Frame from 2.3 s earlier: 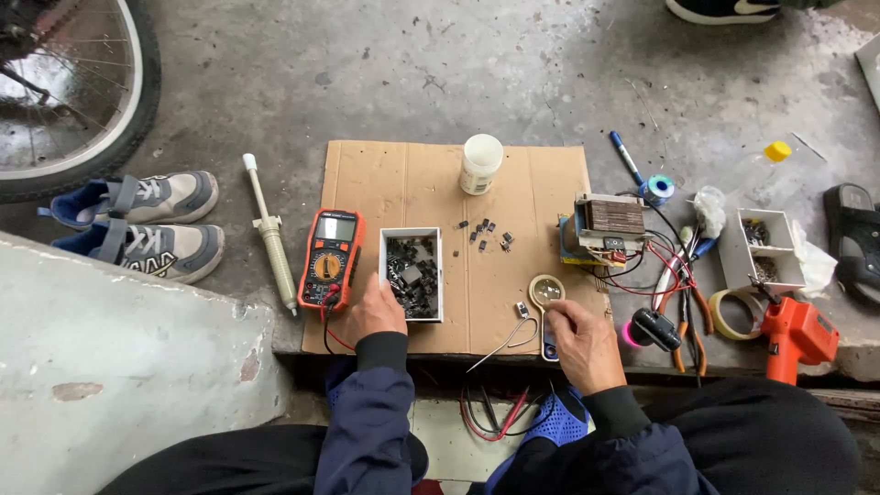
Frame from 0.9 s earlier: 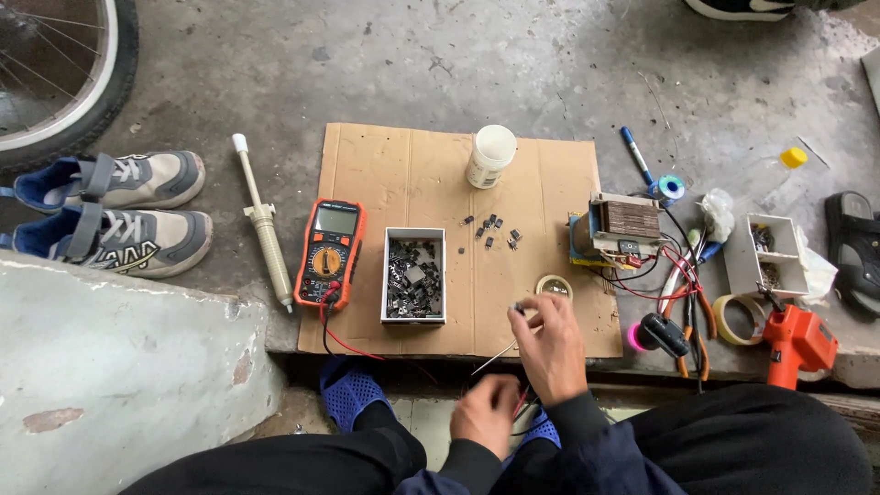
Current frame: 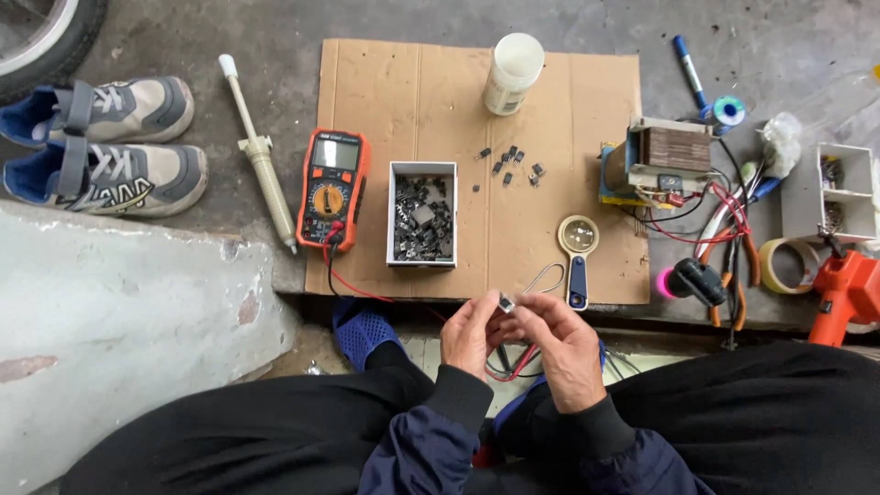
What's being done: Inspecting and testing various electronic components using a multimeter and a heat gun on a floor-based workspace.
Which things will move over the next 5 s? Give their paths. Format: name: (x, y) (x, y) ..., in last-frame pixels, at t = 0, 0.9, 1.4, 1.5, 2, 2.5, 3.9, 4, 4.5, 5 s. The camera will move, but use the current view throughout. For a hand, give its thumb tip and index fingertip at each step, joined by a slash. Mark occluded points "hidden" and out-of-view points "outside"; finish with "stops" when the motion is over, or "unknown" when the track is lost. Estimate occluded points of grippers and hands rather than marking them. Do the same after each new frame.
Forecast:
left hand: (490, 298)/(499, 302) (494, 290)/(501, 299) (492, 292)/(494, 311) (492, 290)/(495, 311) (492, 292)/(497, 313) (500, 297)/(497, 298) (495, 296)/(496, 295) (497, 296)/(496, 294) (501, 299)/(503, 294) (512, 305)/(506, 298)
right hand: (524, 317)/(518, 299) (514, 311)/(512, 297) (510, 311)/(506, 301) (511, 310)/(507, 303) (511, 308)/(507, 305) (526, 308)/(524, 291) (515, 310)/(523, 290) (515, 311)/(523, 289) (521, 309)/(528, 287) (532, 303)/(541, 280)

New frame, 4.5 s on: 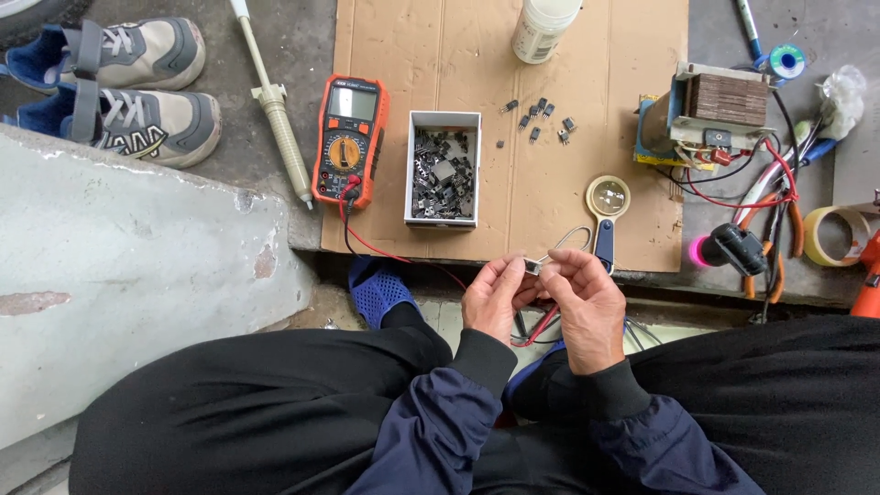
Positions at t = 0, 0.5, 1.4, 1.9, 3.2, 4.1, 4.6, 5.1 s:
black transistor with metal tab: (532, 267) (542, 264) (545, 263) (553, 263) (546, 263) (548, 265) (547, 262) (534, 264)
left hand: (521, 261)/(523, 256) (533, 269)/(527, 261) (535, 268)/(530, 260) (553, 275)/(545, 260) (544, 268)/(545, 258) (541, 273)/(544, 263) (544, 273)/(543, 261) (522, 258)/(533, 252)
right hand: (542, 273)/(552, 250) (556, 267)/(566, 243) (550, 272)/(567, 242) (556, 273)/(574, 241) (556, 273)/(559, 259) (560, 273)/(559, 265) (558, 271)/(555, 263) (554, 267)/(548, 251)

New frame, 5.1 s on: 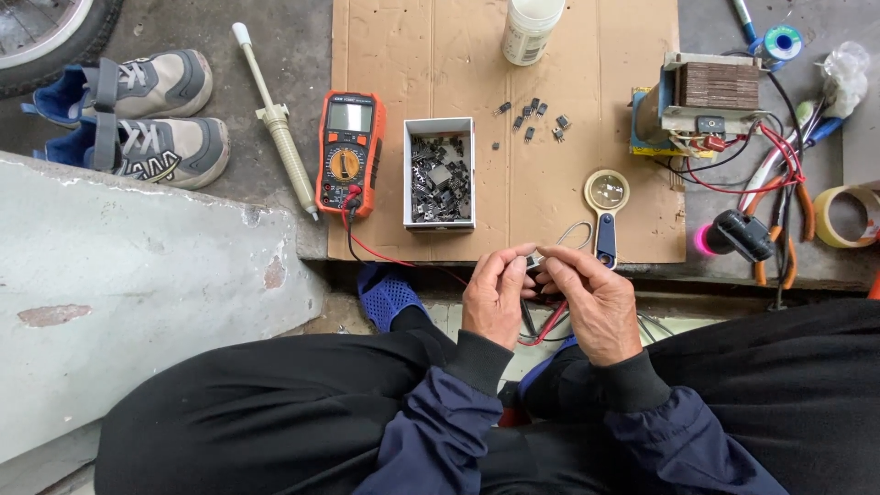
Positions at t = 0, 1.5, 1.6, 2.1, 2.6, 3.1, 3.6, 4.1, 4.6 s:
black transistor with metal tab: (532, 263) (513, 266) (512, 266) (513, 267) (512, 267) (540, 258) (538, 259) stops
left hand: (520, 258)/(531, 251) (506, 250)/(511, 248) (504, 250)/(509, 251) (508, 248)/(510, 253) (504, 249)/(507, 253) (544, 285)/(531, 242) (535, 280)/(526, 237) stops
right hand: (552, 264)/(545, 249) (524, 279)/(523, 265) (525, 280)/(523, 266) (526, 279)/(523, 263) (520, 282)/(521, 266) (553, 272)/(555, 257) (546, 272)/(549, 258) stops

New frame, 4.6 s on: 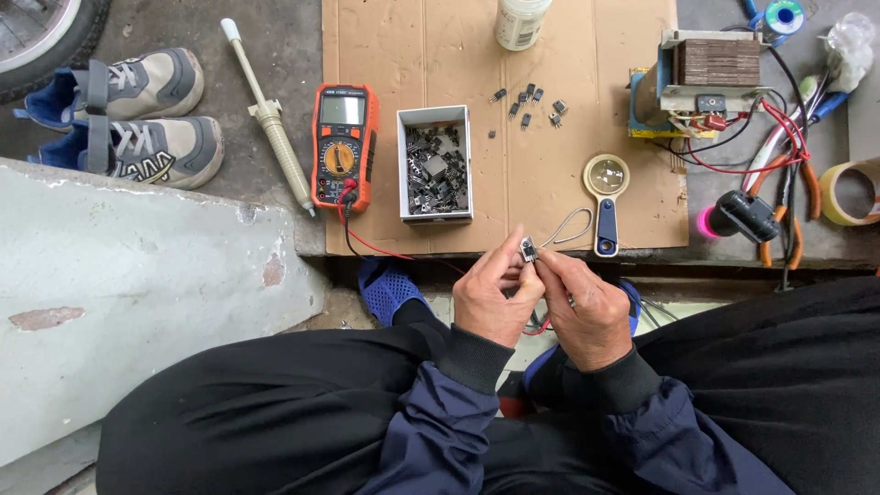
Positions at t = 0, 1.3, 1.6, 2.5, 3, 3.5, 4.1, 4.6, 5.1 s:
black transistor with metal tab: (528, 250) (529, 247) (528, 247) (539, 261) (532, 258) (553, 245) (549, 264) (521, 255) (521, 255)
left hand: (526, 269)/(515, 226) (528, 269)/(518, 224) (531, 269)/(514, 224) (537, 281)/(533, 235) (527, 271)/(523, 262) (538, 262)/(537, 260) (541, 287)/(536, 270) (512, 271)/(511, 257) (510, 270)/(511, 255)
right hand: (543, 264)/(539, 251) (544, 264)/(542, 248) (544, 263)/(540, 244) (548, 255)/(543, 256) (540, 254)/(537, 242) (544, 250)/(543, 239) (568, 259)/(545, 247) (532, 244)/(527, 233) (532, 247)/(528, 237)

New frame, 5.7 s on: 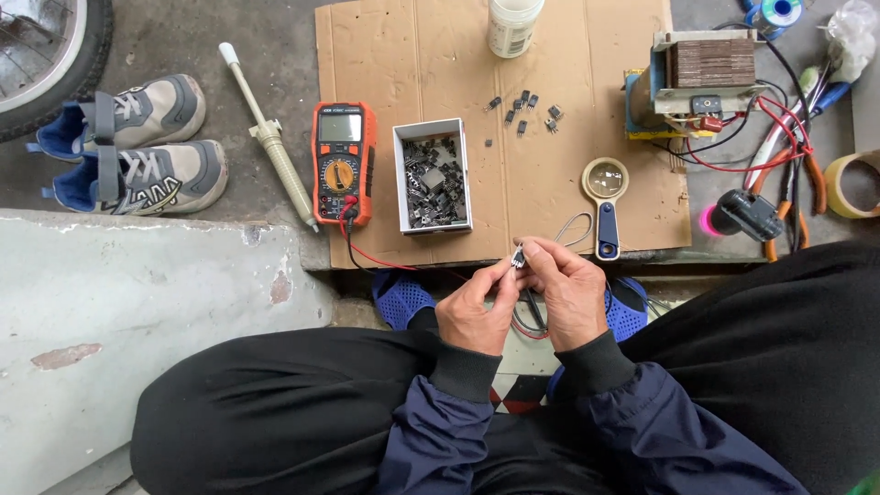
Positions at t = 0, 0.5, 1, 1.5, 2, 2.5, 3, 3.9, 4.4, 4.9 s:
black transistor with metal tab: (518, 257) (519, 258) (523, 255) (523, 255) (525, 255) (527, 256) (526, 255) (444, 183) hidden hidden
left hand: (505, 271)/(506, 256) (506, 273)/(507, 258) (521, 273)/(514, 253) (521, 271)/(515, 254) (517, 271)/(518, 257) (514, 269)/(519, 258) (524, 271)/(517, 258) (452, 209)/(431, 176) outside/(410, 28) outside
right hand: (530, 247)/(526, 238) (529, 249)/(523, 238) (537, 247)/(531, 237) (536, 246)/(531, 237) (537, 245)/(534, 233) (538, 243)/(535, 241) (539, 245)/(533, 239) (540, 233)/(524, 221) (525, 244)/(511, 239) (521, 283)/(514, 243)

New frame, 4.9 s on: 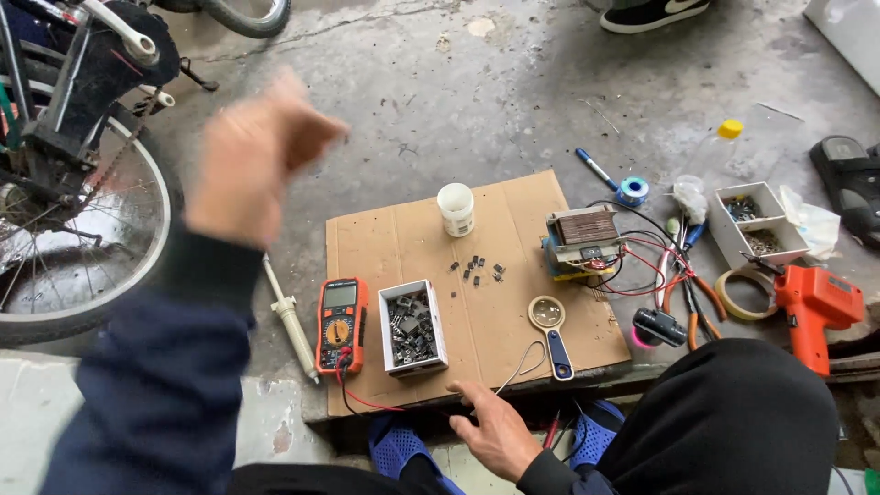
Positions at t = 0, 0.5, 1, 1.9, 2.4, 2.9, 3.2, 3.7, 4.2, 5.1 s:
small dark transistor: (498, 278) (498, 278) (498, 278) (498, 278) (498, 278) (499, 278) (498, 277) (495, 322) (490, 387) (496, 394)
left hand: (293, 88)/(328, 133) (371, 225)/(355, 253) (428, 285)/(424, 265) (392, 309)/(384, 289) (392, 313)/(383, 301) (397, 315)/(384, 306) (393, 318)/(381, 311) (422, 333)/(413, 309) (482, 400)/(488, 380) (487, 393)/(493, 378)
right hand: (458, 422)/(452, 387) (449, 462)/(441, 436) (493, 384)/(498, 374) (506, 272)/(513, 264) (513, 271)/(515, 273) (504, 271)/(513, 276) (510, 278)/(518, 269) (484, 311)/(491, 312) (503, 395)/(497, 384) (504, 403)/(504, 388)

